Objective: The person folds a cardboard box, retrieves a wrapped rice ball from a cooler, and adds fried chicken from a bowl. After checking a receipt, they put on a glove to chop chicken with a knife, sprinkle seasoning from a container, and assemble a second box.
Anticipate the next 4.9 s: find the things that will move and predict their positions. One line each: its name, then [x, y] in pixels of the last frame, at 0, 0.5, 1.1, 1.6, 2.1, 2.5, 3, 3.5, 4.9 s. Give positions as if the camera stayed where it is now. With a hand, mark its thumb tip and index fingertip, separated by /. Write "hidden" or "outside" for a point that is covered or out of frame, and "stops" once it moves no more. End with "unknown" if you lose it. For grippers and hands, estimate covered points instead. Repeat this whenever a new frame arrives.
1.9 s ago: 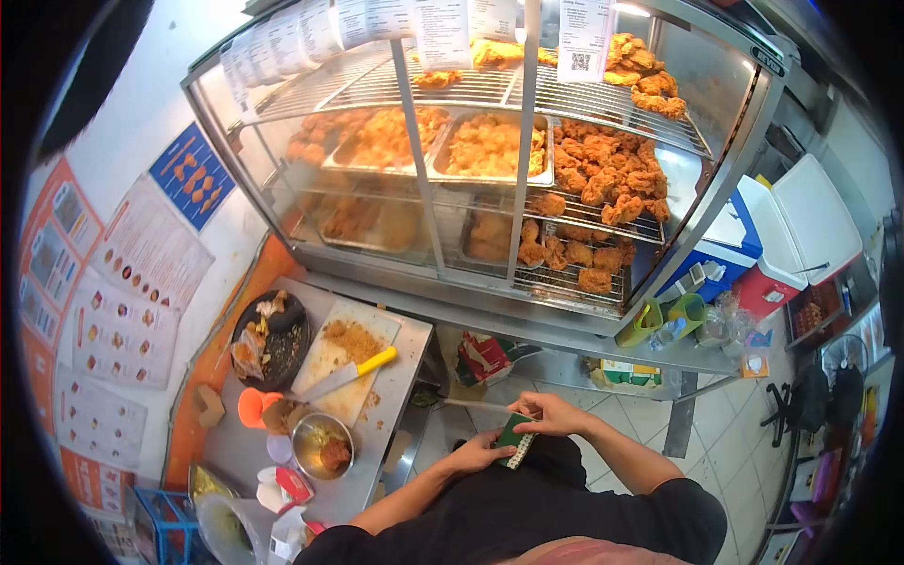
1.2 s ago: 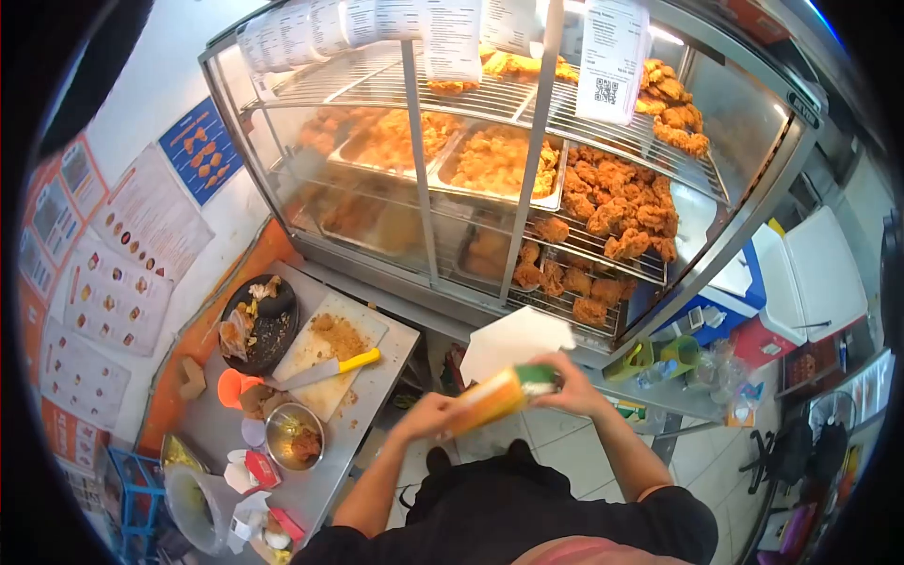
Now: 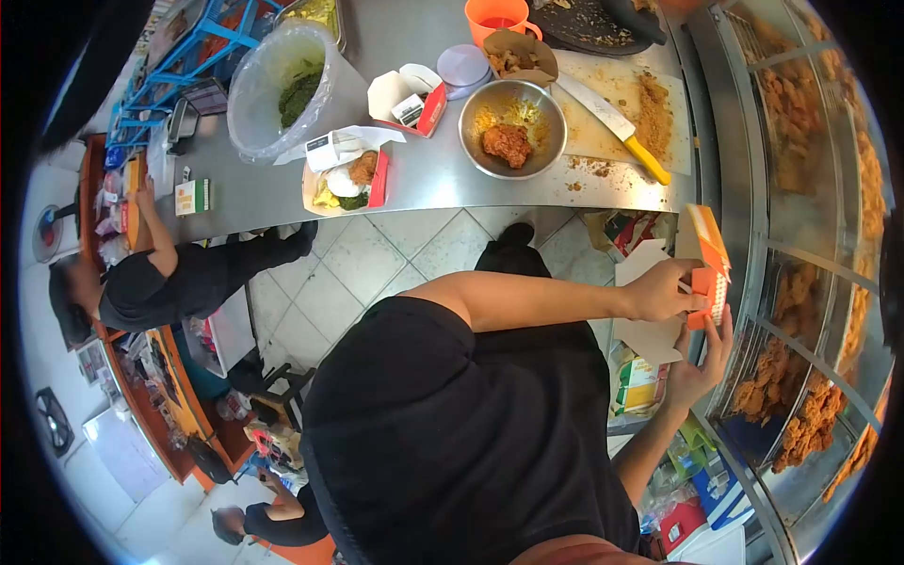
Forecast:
cardboard takeout box: [685, 287] [650, 263] [654, 301] [667, 341] [610, 341] [626, 367] [642, 367] [614, 321] [549, 304]
red cooler lid: outside outside outside outside outside [730, 563] [720, 537] stops
flat white box blanks: [751, 513] [751, 513] [751, 513] [751, 513] [751, 513] [751, 513] [762, 509] [740, 559] [720, 542]
blue cooler lid: [761, 476] [761, 476] [761, 476] [761, 476] [761, 476] [761, 476] [761, 476] [761, 476] [766, 499]
left hand: [706, 303]/[713, 284] [638, 302]/[652, 297] [627, 326]/[677, 298] [637, 333]/[640, 307] [621, 343]/[630, 318] [649, 369]/[656, 343] [657, 373]/[661, 355] [596, 345]/[600, 329] [535, 329]/[530, 318]
right hand: [689, 330]/[707, 313] [683, 309]/[707, 279] [646, 356]/[656, 342] [619, 373]/[623, 367] outside outside [735, 505]/[754, 502] outside [749, 540]/[748, 535]

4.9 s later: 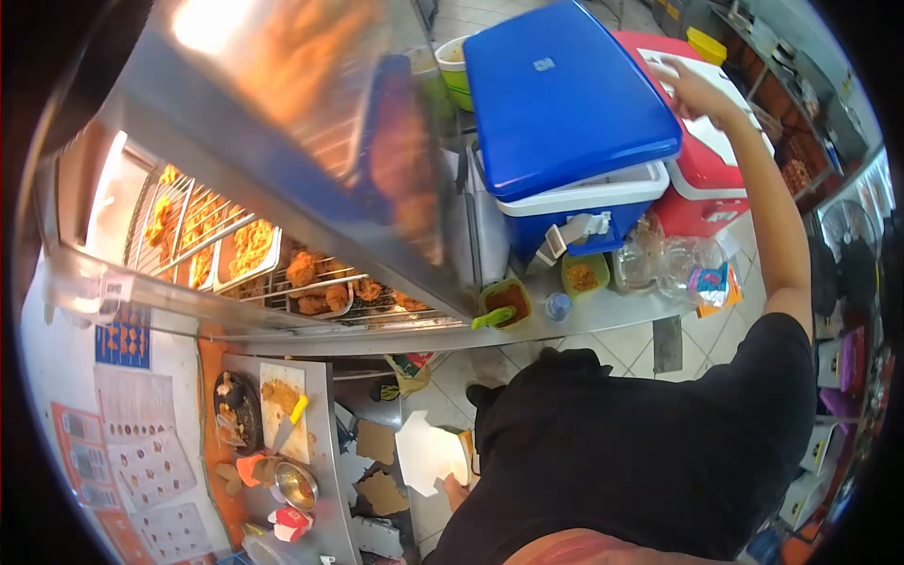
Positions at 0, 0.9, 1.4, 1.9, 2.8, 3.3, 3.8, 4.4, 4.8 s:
cardboard takeout box: [435, 455] [452, 487] [388, 497] [349, 494] [344, 532] [325, 543] stops
blue cooler lid: [565, 99] [444, 88] hidden hidden hidden hidden hidden hidden hidden
wrapped rice ball: hidden hidden hidden [361, 469] [339, 532] [322, 544] [321, 545] [325, 550] [326, 551]
steel mixing bowl: [295, 486] [295, 486] [295, 486] [295, 486] [294, 488] [286, 487] [284, 559] outside outside
sauced fried chicken piece: [306, 488] [306, 488] [306, 488] [306, 488] [306, 488] [305, 471] [307, 534] [306, 537] [318, 541]
left hand: [452, 469]/[450, 468] [469, 497]/[462, 494] [406, 519]/[401, 520] [345, 514]/[343, 511] [344, 550]/[346, 549] [339, 553]/[333, 562] [334, 546]/[321, 542] stops
right hand: [651, 68]/[659, 63] [539, 94]/[533, 79] [542, 107]/[529, 85] [378, 476]/[359, 459] [297, 458]/[304, 458] [288, 449]/[292, 445] [278, 522]/[278, 517] [279, 539]/[279, 537] [276, 537]/[277, 535]

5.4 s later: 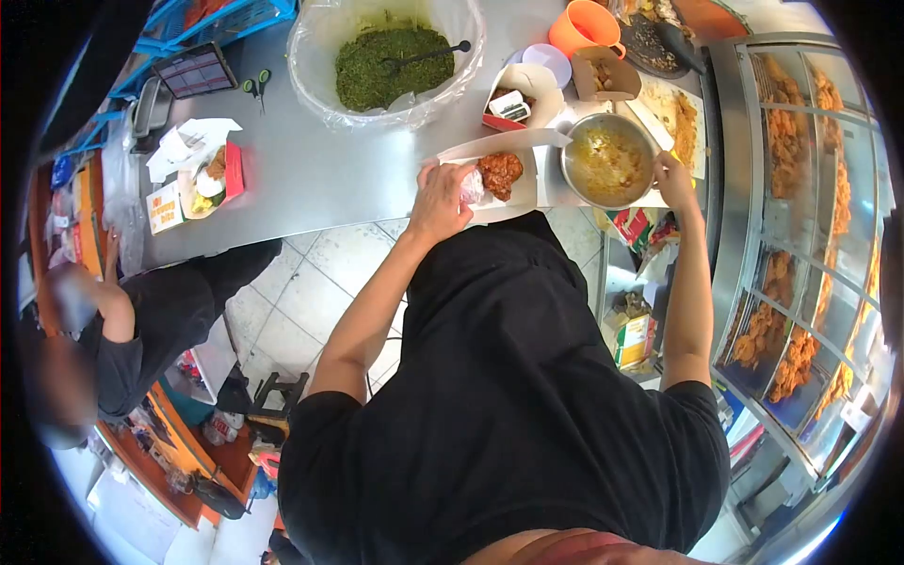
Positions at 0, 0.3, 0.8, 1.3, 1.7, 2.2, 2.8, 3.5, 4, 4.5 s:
cardboard takeout box: [492, 178] [492, 178] [492, 178] [492, 178] [492, 178] [492, 178] [492, 178] [501, 184] [385, 188] [303, 182]
wrapped rice ball: [468, 186] [474, 186] [470, 187] [470, 187] [470, 187] [470, 187] [470, 187] [477, 188] [365, 203] [285, 197]
sauced fried chicken piece: [499, 174] [499, 174] [499, 174] [499, 174] [499, 174] [499, 174] [499, 174] [511, 176] [397, 181] [310, 169]
printed paper receipt: [508, 106] [508, 106] [511, 109] [564, 146] [575, 152] [562, 143] [513, 149] [504, 138] [365, 170] [261, 145]
left hand: [464, 203]/[471, 165] [471, 202]/[470, 169] [436, 195]/[421, 185] [538, 139]/[553, 128] [559, 129]/[569, 116] [552, 124]/[537, 83] [502, 129]/[497, 108] [504, 156]/[502, 148] [361, 179]/[363, 171] [252, 160]/[243, 132]
right hand: [653, 160]/[654, 165] [632, 125]/[632, 117] [513, 97]/[513, 95] [589, 175]/[590, 153] [597, 195]/[592, 158] [585, 184]/[586, 159] [532, 168]/[527, 135] [548, 173]/[556, 166] [429, 181]/[427, 168] [624, 195]/[605, 195]

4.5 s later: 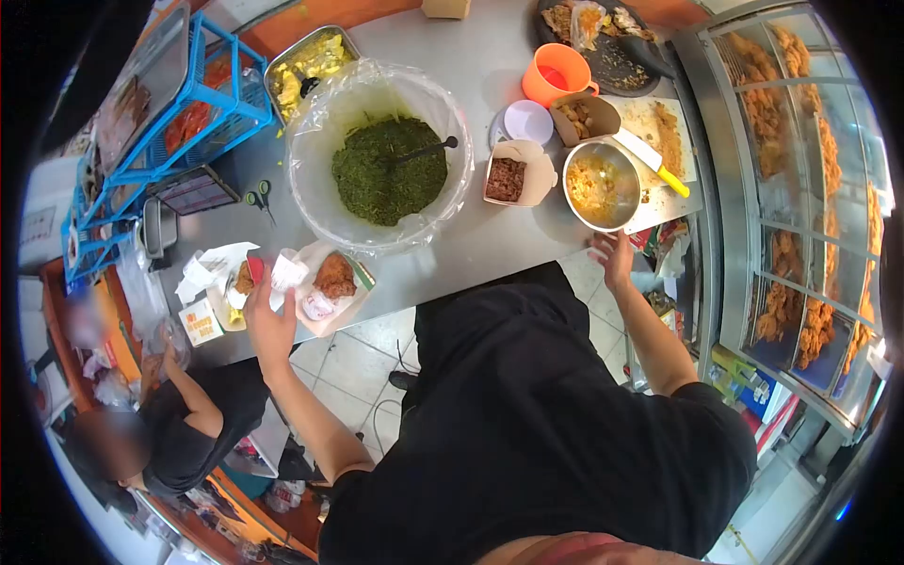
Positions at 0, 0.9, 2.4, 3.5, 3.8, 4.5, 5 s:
steel mixing bowl: [602, 185] [450, 50] hidden hidden hidden hidden [441, 66]
printed paper receipt: [288, 271] [329, 258] hidden hidden hidden hidden hidden
clear plastic glove: hidden hidden hidden [702, 442] [710, 447] [748, 422] [754, 387]
left hand: [286, 290]/[269, 266] [286, 284]/[235, 262] [723, 400]/[727, 395] [718, 399]/[721, 392] [719, 404]/[722, 398] [751, 422]/[765, 418] [768, 373]/[766, 367]
right hand: [625, 229]/[607, 231] [483, 73]/[478, 76] [716, 434]/[716, 435] [701, 448]/[699, 448] [711, 453]/[709, 453] [755, 423]/[754, 423] [766, 380]/[765, 374]

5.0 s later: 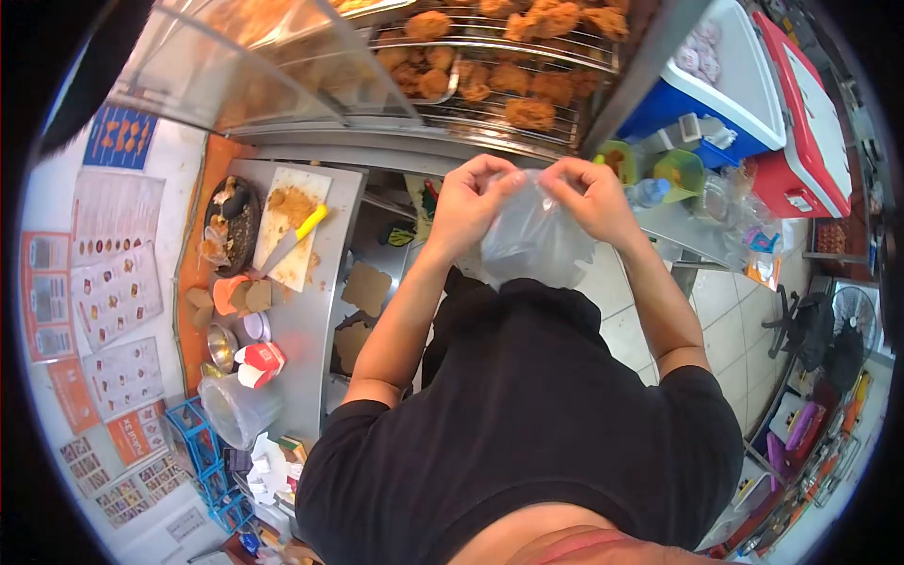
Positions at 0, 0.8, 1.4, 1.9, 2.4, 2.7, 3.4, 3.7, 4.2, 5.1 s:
clear plastic glove: [534, 233] [394, 223] [393, 223] [407, 193] [386, 191] [380, 194] [379, 210] [376, 198] [371, 209] [346, 189]
left hand: [519, 185]/[517, 179] [371, 214]/[373, 210] [398, 202]/[404, 198] [408, 195]/[411, 185] [390, 193]/[396, 183] [395, 196]/[397, 188] [382, 204]/[378, 186] [367, 202]/[356, 183] [366, 203]/[363, 197] [348, 185]/[370, 175]
right hand: [542, 190]/[539, 182] [403, 206]/[417, 208] [394, 205]/[414, 201] [415, 186]/[425, 183] [396, 201]/[410, 199] [381, 208]/[395, 202] [387, 184]/[394, 182] [391, 176]/[386, 166] [383, 198]/[381, 193] [355, 218]/[354, 215]

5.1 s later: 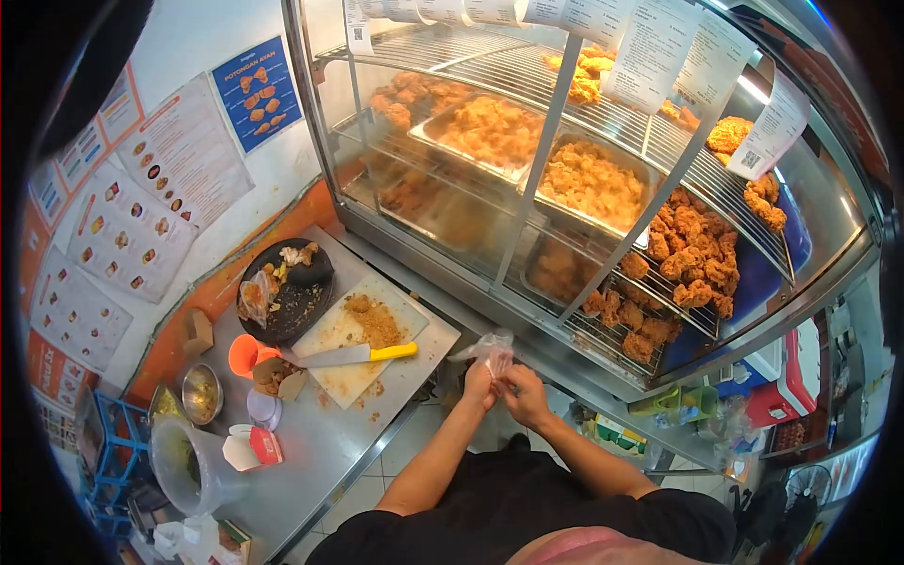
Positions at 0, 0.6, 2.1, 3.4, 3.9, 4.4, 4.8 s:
clear plastic glove: [489, 353] [488, 370] [480, 372] [475, 382] [470, 393] [481, 381] [556, 352]
left hand: [484, 348]/[504, 348] [465, 350]/[503, 355] [498, 387]/[495, 371] [471, 364]/[483, 369] [468, 368]/[480, 370] [480, 359]/[494, 358] [561, 336]/[585, 325]
right hand: [498, 385]/[500, 382] [522, 358]/[524, 356] [480, 393]/[478, 389] [474, 403]/[478, 402] [464, 424]/[472, 420] [484, 414]/[486, 414] [530, 411]/[538, 412]

